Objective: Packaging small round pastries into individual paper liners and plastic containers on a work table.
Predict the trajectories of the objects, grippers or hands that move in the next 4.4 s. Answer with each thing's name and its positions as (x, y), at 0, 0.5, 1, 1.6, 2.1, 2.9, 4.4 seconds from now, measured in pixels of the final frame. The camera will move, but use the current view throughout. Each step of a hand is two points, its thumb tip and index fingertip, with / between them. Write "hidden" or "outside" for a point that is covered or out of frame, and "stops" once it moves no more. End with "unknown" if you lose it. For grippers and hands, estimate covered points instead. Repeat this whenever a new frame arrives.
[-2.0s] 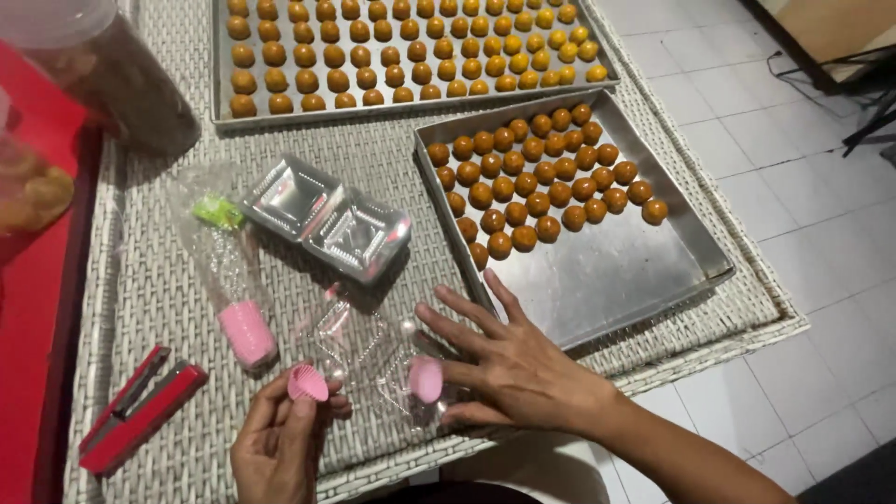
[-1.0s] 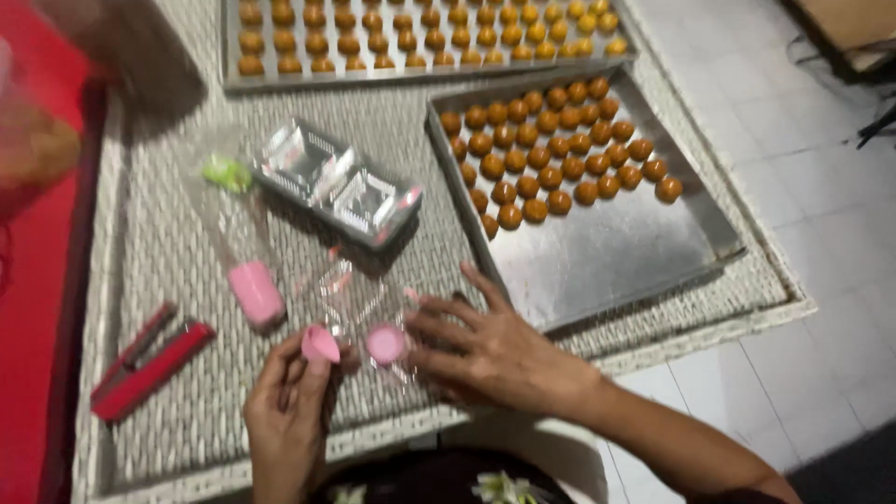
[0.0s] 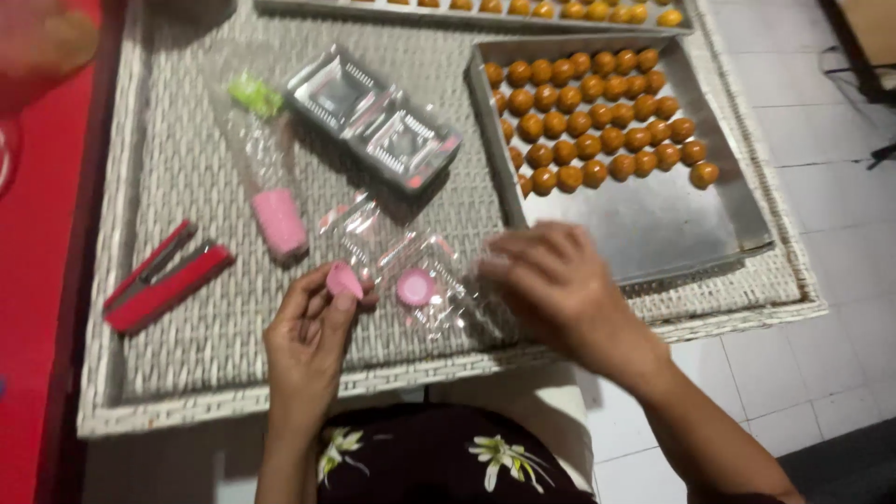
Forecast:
pink paper liner: (414, 287) (417, 284) (400, 264) (409, 270) stops
small stack of pink paper liners: (343, 280) (344, 279) (319, 279) (406, 353) (418, 348) (407, 349) (418, 357)
clear plastic clamshell container: (393, 263) (387, 261) (375, 245) stops
left hand: (346, 297)/(343, 271) (351, 294)/(344, 267) (327, 295)/(320, 268) (408, 370)/(415, 337) (420, 359)/(431, 321) (416, 361)/(423, 335) (423, 381)/(429, 326)
right hand: (494, 295)/(484, 263) (417, 347)/(408, 311) (399, 331)/(388, 285) (412, 351)/(407, 322) (427, 350)/(419, 327) (410, 364)/(422, 345) (433, 379)/(424, 360)

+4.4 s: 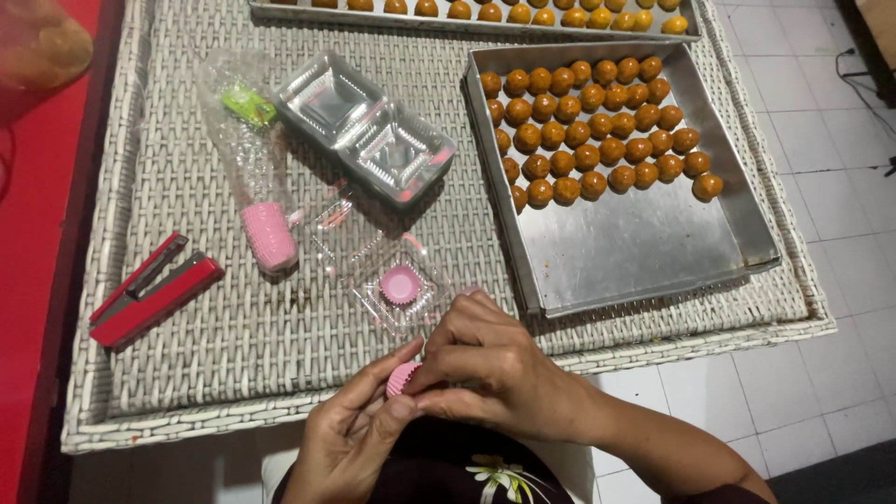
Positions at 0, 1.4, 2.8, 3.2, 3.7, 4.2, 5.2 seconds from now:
pink paper liner: (400, 286) (400, 286) (400, 286) (400, 286) (397, 285) (410, 326) (442, 312)
small stack of pink paper liners: (405, 379) (373, 342) (380, 357) (370, 417) (343, 415) (386, 408) (416, 392)
pink paper liner: hidden (443, 314) (465, 300) stops
pink paper liner: hidden hidden (409, 331) (384, 375) (358, 380) (399, 364) (427, 352)
left hand: (410, 404)/(419, 345) (387, 360)/(382, 324) (412, 352)/(419, 330) (392, 363)/(403, 341) (356, 351)/(360, 357) (379, 335)/(410, 294) (424, 317)/(451, 292)
right hand: (416, 406)/(409, 384) (458, 330)/(452, 331) (416, 363)/(423, 345) (404, 382)/(401, 354) (402, 293)/(399, 288) (425, 356)/(418, 331) (530, 214)/(533, 195)

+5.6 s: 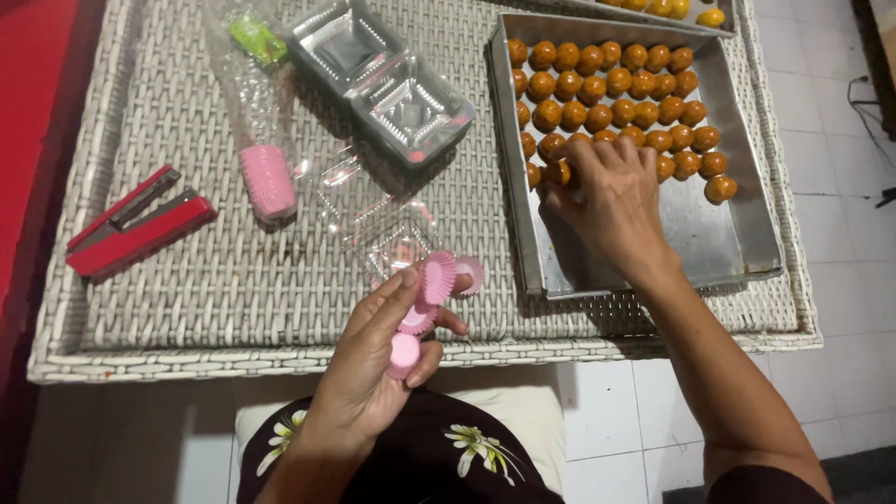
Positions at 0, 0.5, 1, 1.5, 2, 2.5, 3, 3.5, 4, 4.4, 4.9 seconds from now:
pink paper liner: (437, 277) (437, 276) (423, 286) (423, 296) (404, 274) (389, 257) stops
small stack of pink paper liners: (403, 353) (410, 356) (404, 370) (396, 403) (365, 418) (353, 415) (412, 418) (438, 397) (427, 372) (424, 363) (427, 357)
pink paper liner: (417, 316) (423, 316) (413, 327) (408, 361) (379, 376) (362, 369) (425, 365) (465, 334) (451, 303) (443, 295) (440, 293)
round golden pastry: (559, 172) (453, 277) (433, 281) (433, 290) (398, 252) (388, 253) stops
round golden pastry: (532, 175) (532, 175) (532, 175) (532, 175) (532, 175) (532, 175) (532, 175) (532, 175) (532, 170) (542, 171) (447, 289)
left hand: (418, 274)/(445, 279) (422, 279)/(453, 258) (413, 283)/(449, 278) (404, 314)/(429, 352) (377, 345)/(405, 324) (349, 345)/(383, 317) (407, 329)/(460, 317) (438, 310)/(481, 298) (425, 285)/(468, 289) (420, 276)/(465, 275) (420, 274)/(456, 265)
right hand: (552, 190)/(565, 164) (454, 301)/(455, 248) (440, 307)/(446, 281) (428, 330)/(427, 283) (388, 261)/(393, 254) (398, 292)/(393, 262) (421, 400)/(421, 371) (487, 346)/(489, 305) (534, 191)/(550, 164) (542, 183)/(544, 163) (456, 313)/(443, 270)

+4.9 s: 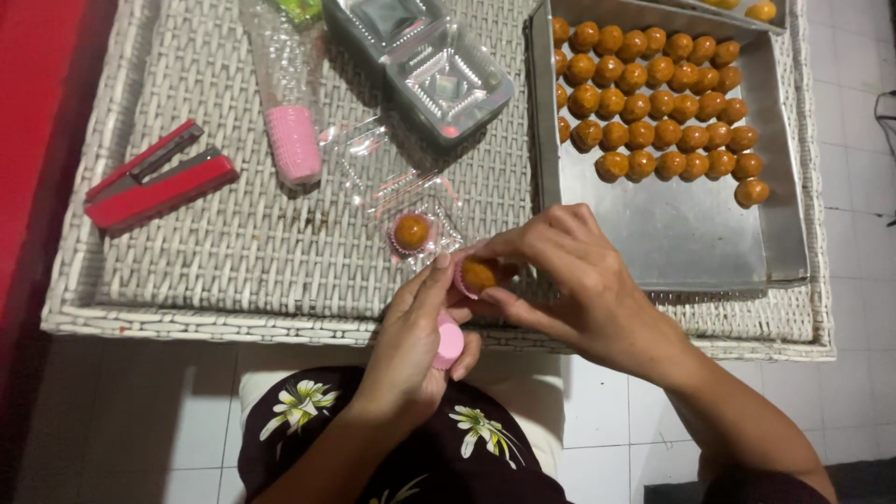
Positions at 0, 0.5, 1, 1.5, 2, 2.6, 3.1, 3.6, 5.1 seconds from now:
pink paper liner: (410, 235) (410, 235) (410, 235) (410, 235) (410, 235) (411, 238) (412, 240) (412, 241) (392, 244)
small stack of pink paper liners: (447, 342) (446, 350) (457, 361) (449, 357) (443, 374) hidden hidden hidden hidden
pink paper liner: (468, 277) (464, 289) (464, 290) (458, 300) (464, 309) (440, 216) (431, 218) (429, 206) (429, 206)
round golden pastry: (479, 274) (475, 286) (471, 285) (460, 292) (467, 300) (444, 213) (432, 214) (427, 202) (427, 202)
left hand: (446, 256)/(481, 250) (442, 262)/(473, 274) (475, 289)/(496, 251) (451, 275)/(484, 251) (448, 293)/(495, 270) (441, 256)/(398, 238) (431, 255)/(392, 226) (434, 257)/(389, 223) (364, 254)/(351, 248)
right hand: (486, 300)/(475, 254) (481, 326)/(479, 279) (483, 315)/(484, 277) (469, 312)/(475, 285) (468, 333)/(480, 299) (450, 234)/(455, 207) (433, 230)/(429, 192) (442, 206)/(446, 171) (431, 335)/(411, 310)

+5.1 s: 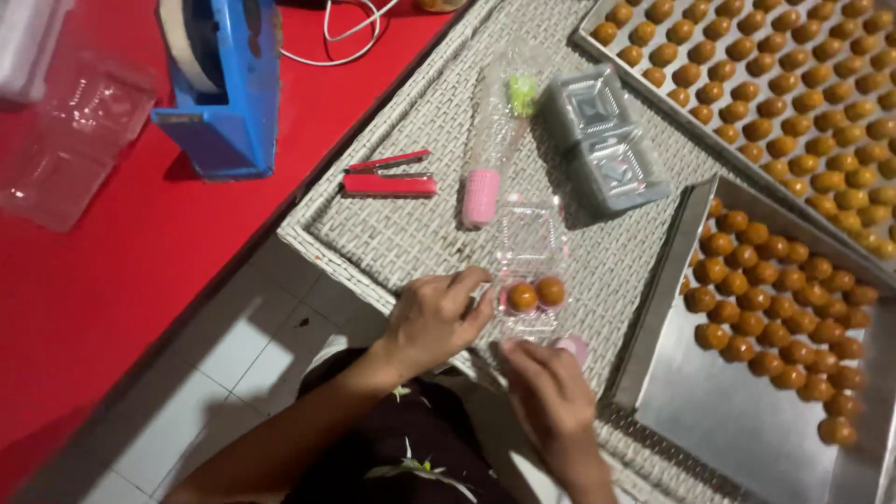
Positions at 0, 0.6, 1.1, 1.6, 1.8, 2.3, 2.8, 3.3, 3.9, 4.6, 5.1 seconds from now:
pink paper liner: (519, 300) (524, 278) stops
small stack of pink paper liners: hidden hidden hidden hidden hidden hidden (486, 346) (512, 362) (514, 348) (507, 337) (507, 348)
round golden pastry: (522, 297) (525, 275) stops
clear plastic clamshell container: (73, 143) (73, 143) (239, 168) (376, 188) (425, 152) (414, 142) stops
left hand: (491, 294)/(485, 286) (240, 255)/(215, 257) unknown
right hand: (508, 377)/(506, 352) (523, 375)/(523, 355) (530, 355)/(528, 347) (530, 349)/(531, 342) (526, 340)/(522, 335) (514, 337)/(515, 327) (489, 348)/(501, 332) (521, 347)/(538, 342) (525, 340)/(537, 330) (518, 339)/(530, 325) (522, 341)/(540, 345)

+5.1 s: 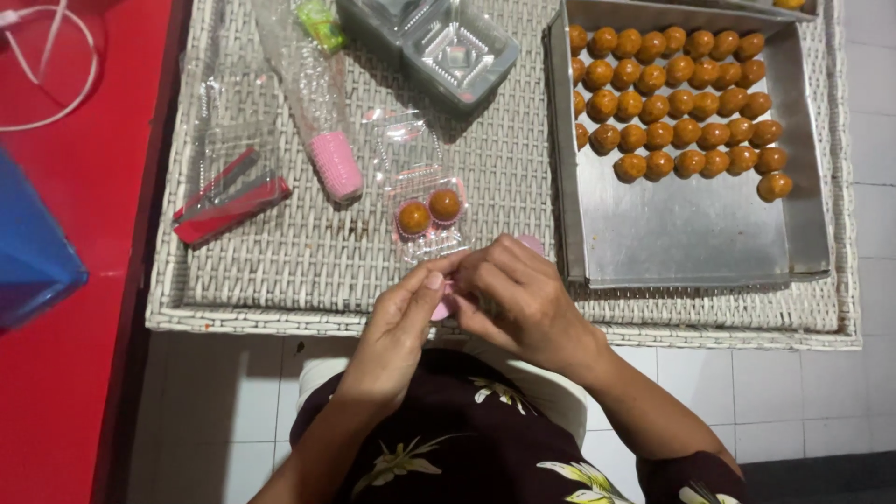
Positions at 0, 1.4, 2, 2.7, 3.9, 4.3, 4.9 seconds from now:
small stack of pink paper liners: (441, 307) (455, 308) (458, 304) hidden (510, 283) (526, 308) (500, 323)
pink paper liner: (449, 291) (481, 276) (539, 233) (558, 242) (561, 269) (562, 290) hidden
round golden pastry: (630, 167) (632, 166) (625, 178) (621, 203) (578, 270) (569, 284) (531, 289)
left hand: (441, 276)/(471, 254) (460, 272)/(485, 269) (488, 288)/(496, 256) (550, 243)/(533, 240) (549, 258)/(541, 256) (564, 276)/(560, 263) (544, 293)/(547, 285)
right hand: (446, 295)/(466, 289) (623, 184)/(651, 157) (621, 190)/(641, 163) (615, 217)/(637, 190) (576, 291)/(591, 256) (684, 296)/(699, 281) (828, 274)/(835, 258)

